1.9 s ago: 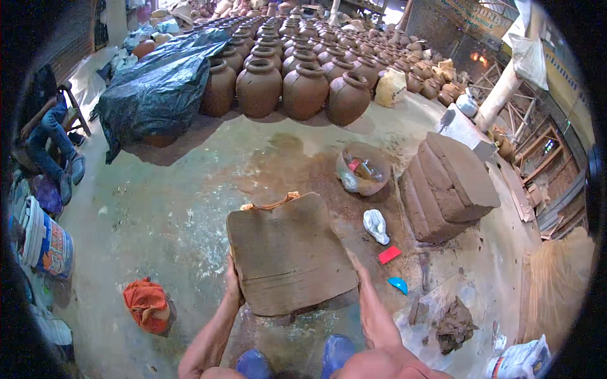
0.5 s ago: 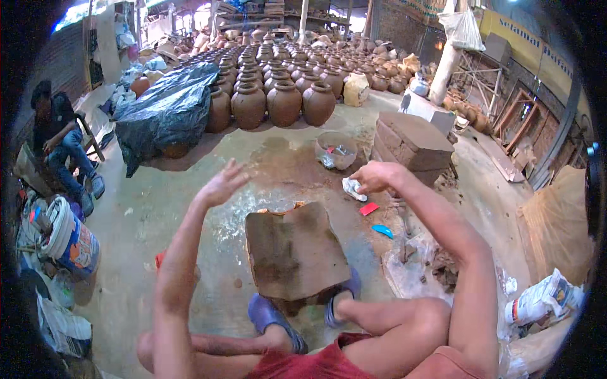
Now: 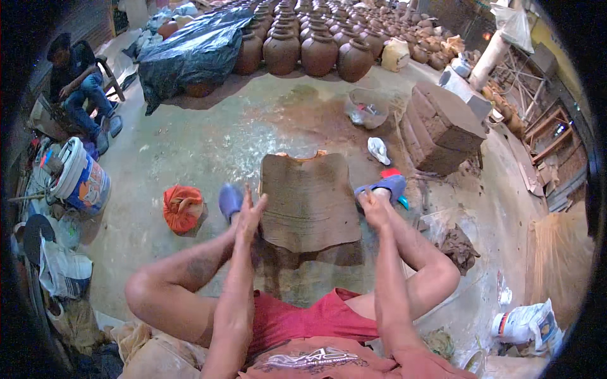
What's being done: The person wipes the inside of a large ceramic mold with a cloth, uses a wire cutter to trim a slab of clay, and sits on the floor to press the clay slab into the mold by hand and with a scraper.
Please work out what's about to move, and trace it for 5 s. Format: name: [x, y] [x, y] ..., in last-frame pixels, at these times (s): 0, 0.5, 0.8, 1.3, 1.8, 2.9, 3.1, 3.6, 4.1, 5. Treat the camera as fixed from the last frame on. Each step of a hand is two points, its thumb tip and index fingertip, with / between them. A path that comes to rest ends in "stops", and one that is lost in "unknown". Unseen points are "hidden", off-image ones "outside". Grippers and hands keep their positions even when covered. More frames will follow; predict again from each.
large brown clay slab: [307, 202] [308, 203] [309, 197] [309, 198] [310, 194] [307, 189] [307, 190] [308, 191] [309, 194] [311, 201]
left hand: [264, 196]/[247, 188] [277, 224]/[260, 196] [265, 182]/[251, 170] [267, 183]/[263, 168] [269, 186]/[265, 170] [268, 185]/[266, 173] [268, 186]/[266, 175] [269, 184]/[268, 172] [268, 184]/[268, 172] [266, 177]/[265, 166]
right hand: [358, 197]/[363, 190] [348, 229]/[360, 206] [292, 212]/[307, 189] [277, 202]/[297, 180] [280, 185]/[299, 166] [288, 159]/[297, 147] [289, 152]/[298, 142] [292, 136]/[288, 130] [280, 171]/[293, 155] [277, 204]/[287, 182]

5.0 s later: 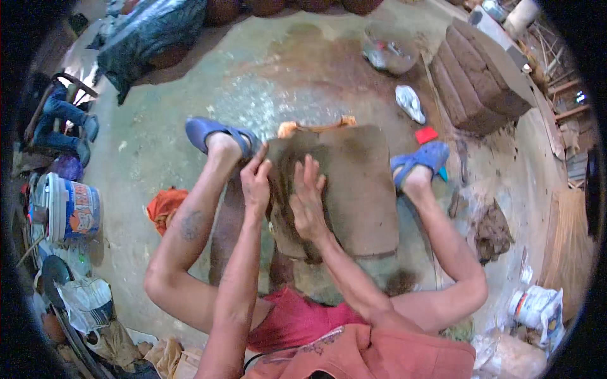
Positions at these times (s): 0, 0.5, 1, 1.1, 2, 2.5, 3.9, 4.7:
large brown clay slab: [332, 192] [346, 194] [328, 191] [331, 192] [333, 192] [330, 193] stops
orange-white ceramic mold: [318, 127] [339, 126] [325, 131] [330, 129] [330, 125] [325, 127] [313, 124] [310, 125]
left hand: [267, 158]/[264, 140] [344, 178]/[321, 141] [360, 198]/[348, 173] [361, 196]/[346, 170] [374, 207]/[356, 177] [359, 169]/[339, 146] [361, 137]/[331, 114] [337, 105]/[312, 82]
right hand: [286, 198]/[296, 164] [417, 231]/[434, 197] [372, 230]/[392, 205] [381, 235]/[398, 208] [396, 234]/[401, 200] [380, 186]/[394, 157] [383, 158]/[391, 132] [382, 157]/[389, 135]

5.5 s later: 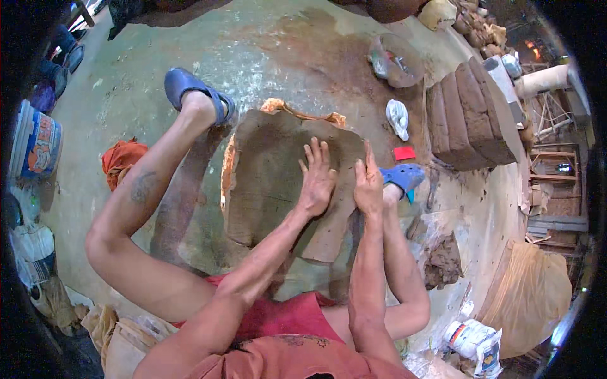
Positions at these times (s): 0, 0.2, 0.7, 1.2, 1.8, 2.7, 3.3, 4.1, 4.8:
orange-white ceramic mold: [304, 115] [308, 115] [298, 114] [287, 112] [295, 108] [296, 115] [300, 116] [290, 115] [302, 120]
left hand: [337, 176]/[324, 145] [347, 208]/[338, 174] [222, 139]/[214, 117] [228, 165]/[227, 146] [229, 171]/[230, 153] [269, 117]/[263, 111] [277, 111]/[273, 110] [280, 111]/[272, 107] [273, 120]/[263, 110]
right hand: [358, 159]/[371, 138] [362, 157]/[374, 137] [261, 181]/[285, 156] [262, 167]/[280, 138] [256, 137]/[272, 107] [315, 123]/[329, 116] [306, 125]/[327, 115] [288, 118]/[319, 103] [463, 244]/[480, 248]

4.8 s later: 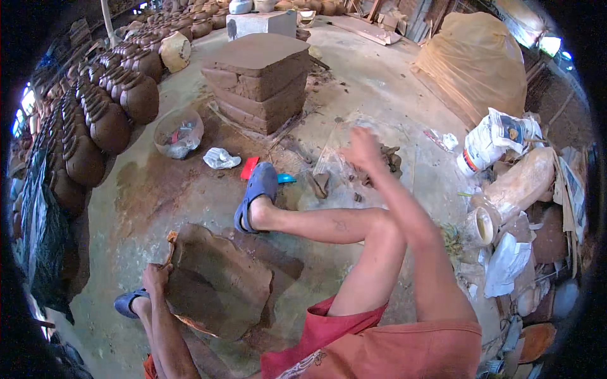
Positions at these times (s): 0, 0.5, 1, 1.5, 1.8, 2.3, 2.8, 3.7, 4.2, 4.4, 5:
orange-white ceramic mold: [172, 252] [161, 262] stops
small clay coil: hidden hidden hidden hidden hidden hidden [391, 146] [213, 307] [215, 303] [209, 304] [203, 323]
left hand: [169, 267]/[161, 269] [146, 269]/[131, 263] [145, 309]/[137, 302] [165, 291]/[147, 279] [180, 313]/[162, 301] [189, 305]/[173, 292] [205, 300]/[189, 284] [196, 317]/[174, 271] [228, 304]/[172, 256] [193, 313]/[169, 259] [175, 331]/[161, 273]
right hand: [339, 149]/[354, 130] [372, 172]/[371, 162] [365, 174]/[366, 171] [371, 149]/[381, 152] [363, 168]/[372, 172] [385, 161]/[391, 162] [383, 141]/[391, 149] [197, 300]/[184, 253] unknown

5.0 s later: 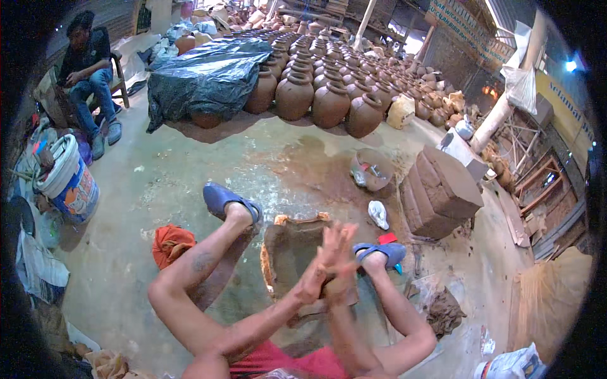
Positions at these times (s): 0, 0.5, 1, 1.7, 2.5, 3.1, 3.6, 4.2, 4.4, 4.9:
small clay coil: [330, 280] [332, 269] [317, 242] [294, 227] [294, 228] [299, 226] [304, 226] [307, 226] stops
left hand: [316, 262]/[340, 230] [302, 263]/[335, 238] [291, 233]/[276, 215] [266, 247]/[264, 243] [266, 245]/[262, 239] [272, 244]/[269, 237] stops

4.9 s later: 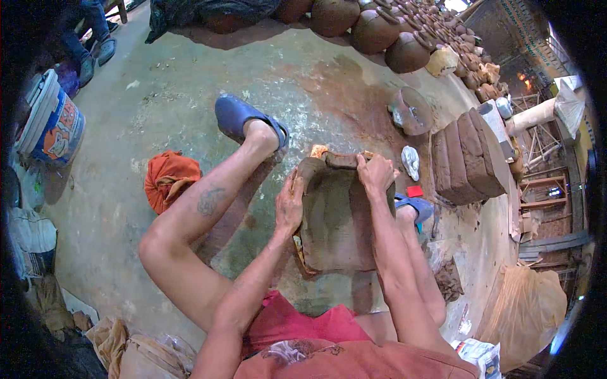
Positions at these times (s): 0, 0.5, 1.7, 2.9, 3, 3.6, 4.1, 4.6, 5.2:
large brown clay slab: [339, 216] [341, 218] [338, 219] [335, 214] [335, 213] [314, 212] [318, 217] [302, 234] [324, 227]
orange-white ceramic mold: [340, 153] [346, 155] [343, 156] [327, 155] [328, 153] [309, 149] [314, 156] [298, 185] [319, 164]
small clay coil: [343, 161] [349, 163] [345, 162] [327, 160] [328, 158] [307, 155] [310, 163] [293, 194] [319, 171]
blue plastic scraper: [419, 227] [419, 227] [419, 227] [419, 227] [419, 227] [419, 227] [455, 172] [412, 115] [426, 96]
left hand: [299, 179]/[295, 168] [299, 181]/[294, 171] [330, 152]/[313, 148] [282, 160]/[287, 155] [286, 174]/[289, 166] [252, 176]/[262, 174] [256, 189]/[263, 180] [242, 211]/[239, 211] [261, 198]/[270, 193]
right hand: [357, 159]/[371, 162] [392, 150]/[396, 151] [366, 170]/[368, 178] [464, 209]/[454, 225] [476, 236]/[472, 245] [416, 227]/[419, 220] [447, 181]/[449, 177] [416, 119]/[416, 117] [415, 108]/[418, 104]

